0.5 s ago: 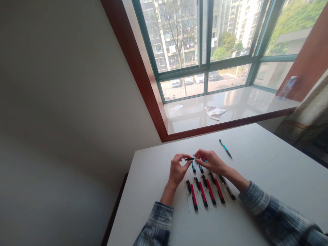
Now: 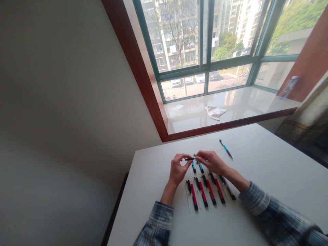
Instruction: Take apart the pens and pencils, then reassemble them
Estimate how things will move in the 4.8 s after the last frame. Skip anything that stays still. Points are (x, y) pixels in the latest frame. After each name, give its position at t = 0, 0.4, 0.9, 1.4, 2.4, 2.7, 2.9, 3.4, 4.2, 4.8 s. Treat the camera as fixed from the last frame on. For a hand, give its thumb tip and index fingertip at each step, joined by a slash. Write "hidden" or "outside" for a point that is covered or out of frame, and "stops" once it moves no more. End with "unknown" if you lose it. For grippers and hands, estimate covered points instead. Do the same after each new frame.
black pen top with clip: (189, 159) (189, 159) (188, 155) (177, 149) (183, 152) (183, 151) (183, 152) (176, 148) (178, 151) (186, 154)
teal pen barrel with black grip: (194, 167) (194, 167) (194, 167) (194, 167) (188, 164) (188, 164) (188, 163) (180, 156) (181, 155) (186, 156)
left hand: (193, 160)/(193, 158) (192, 160)/(192, 157) (191, 157)/(190, 156) (181, 152)/(180, 150) (188, 156)/(187, 152) (188, 157)/(188, 153) (189, 157)/(189, 154) (180, 152)/(179, 149) (181, 153)/(180, 151) (188, 156)/(187, 154)
right hand: (196, 159)/(197, 161) (196, 159)/(197, 161) (193, 164)/(192, 160) (197, 171)/(187, 152) (192, 172)/(185, 149) (191, 172)/(185, 150) (191, 172)/(185, 150) (193, 162)/(187, 163) (191, 168)/(189, 168) (194, 155)/(194, 154)

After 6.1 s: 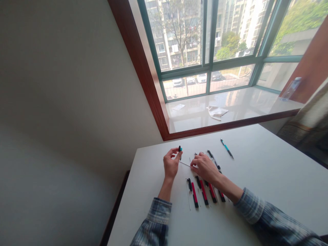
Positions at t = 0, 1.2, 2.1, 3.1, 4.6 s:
black pen top with clip: (179, 148) (190, 155) (177, 149) (179, 150) (192, 156)
teal pen barrel with black grip: (181, 153) (190, 156) (182, 154) (180, 154) (185, 159)
thin pen ink refill: (186, 165) (197, 146) (176, 146) (180, 146) (196, 152)
left hand: (182, 151)/(181, 149) (191, 157)/(191, 155) (182, 152)/(180, 149) (182, 153)/(180, 150) (190, 157)/(192, 155)
right hand: (191, 166)/(191, 168) (195, 151)/(194, 152) (194, 156)/(193, 157) (198, 149)/(198, 151) (203, 150)/(203, 147)

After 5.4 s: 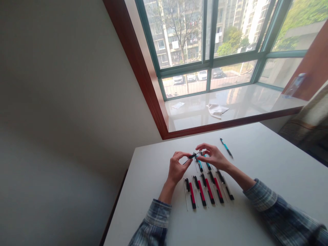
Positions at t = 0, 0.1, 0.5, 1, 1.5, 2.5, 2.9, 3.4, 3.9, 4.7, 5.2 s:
black pen top with clip: (192, 156) (193, 157) (198, 151) (204, 142) (203, 148) (198, 152) (197, 154) stops
teal pen barrel with black grip: (190, 159) (191, 159) (189, 161) (181, 157) (181, 156) (183, 157) stops
left hand: (192, 159)/(193, 156) (193, 159)/(193, 156) (193, 160)/(193, 157) (185, 156)/(186, 155) (184, 156)/(186, 155) (187, 157)/(189, 156) (189, 158)/(191, 157) stops
right hand: (198, 158)/(196, 151) (197, 159)/(196, 152) (201, 152)/(200, 150) (206, 144)/(201, 141) (202, 150)/(202, 148) (200, 153)/(197, 151) (199, 155)/(198, 153) (198, 156)/(198, 154) (198, 156)/(198, 153) (199, 156)/(198, 154) (199, 156)/(199, 156)

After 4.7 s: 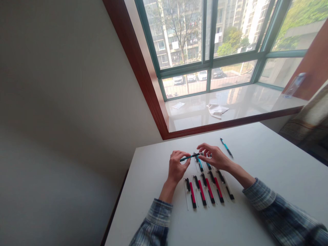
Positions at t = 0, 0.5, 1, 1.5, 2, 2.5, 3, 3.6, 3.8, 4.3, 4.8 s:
black pen top with clip: (198, 154) (197, 155) (198, 155) (198, 154) (198, 154) (198, 155) (197, 155) (199, 154) (218, 143) (236, 149) (235, 152)
teal pen barrel with black grip: (186, 159) (186, 158) (186, 159) (186, 158) (186, 158) (186, 158) (186, 158) (188, 156) (206, 140) (227, 143) (227, 144)
right hand: (199, 156)/(198, 153) (199, 156)/(200, 156) (199, 156)/(199, 155) (199, 156)/(199, 155) (199, 156)/(198, 154) (198, 156)/(199, 155) (200, 156)/(198, 155) (204, 154)/(200, 153) (224, 146)/(222, 143) (240, 153)/(238, 150) (236, 155)/(235, 152)

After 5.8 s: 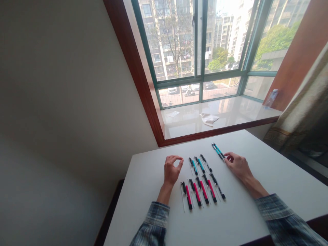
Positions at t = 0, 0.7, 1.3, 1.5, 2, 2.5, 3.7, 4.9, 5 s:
black pen top with clip: (191, 162) (191, 162) (191, 162) (191, 162) (191, 162) (184, 158) stops
right hand: (226, 158)/(225, 156) (221, 155)/(218, 148) (194, 165)/(186, 150) (194, 166)/(186, 151) (194, 164)/(186, 152) (185, 163)/(181, 155) (191, 154)/(189, 155) (189, 157)/(187, 157) (189, 157)/(187, 157)

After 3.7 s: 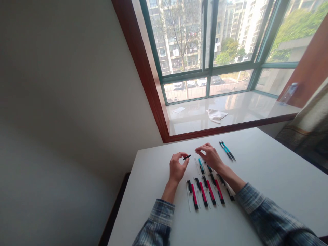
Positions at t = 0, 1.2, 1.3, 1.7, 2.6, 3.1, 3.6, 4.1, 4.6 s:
right hand: (197, 152)/(195, 152) (195, 154)/(193, 154) (195, 155)/(193, 155) (195, 155)/(194, 157) (196, 157)/(195, 157) (195, 159)/(195, 158) (194, 160)/(195, 161) (192, 163)/(193, 164) (202, 172)/(194, 156)

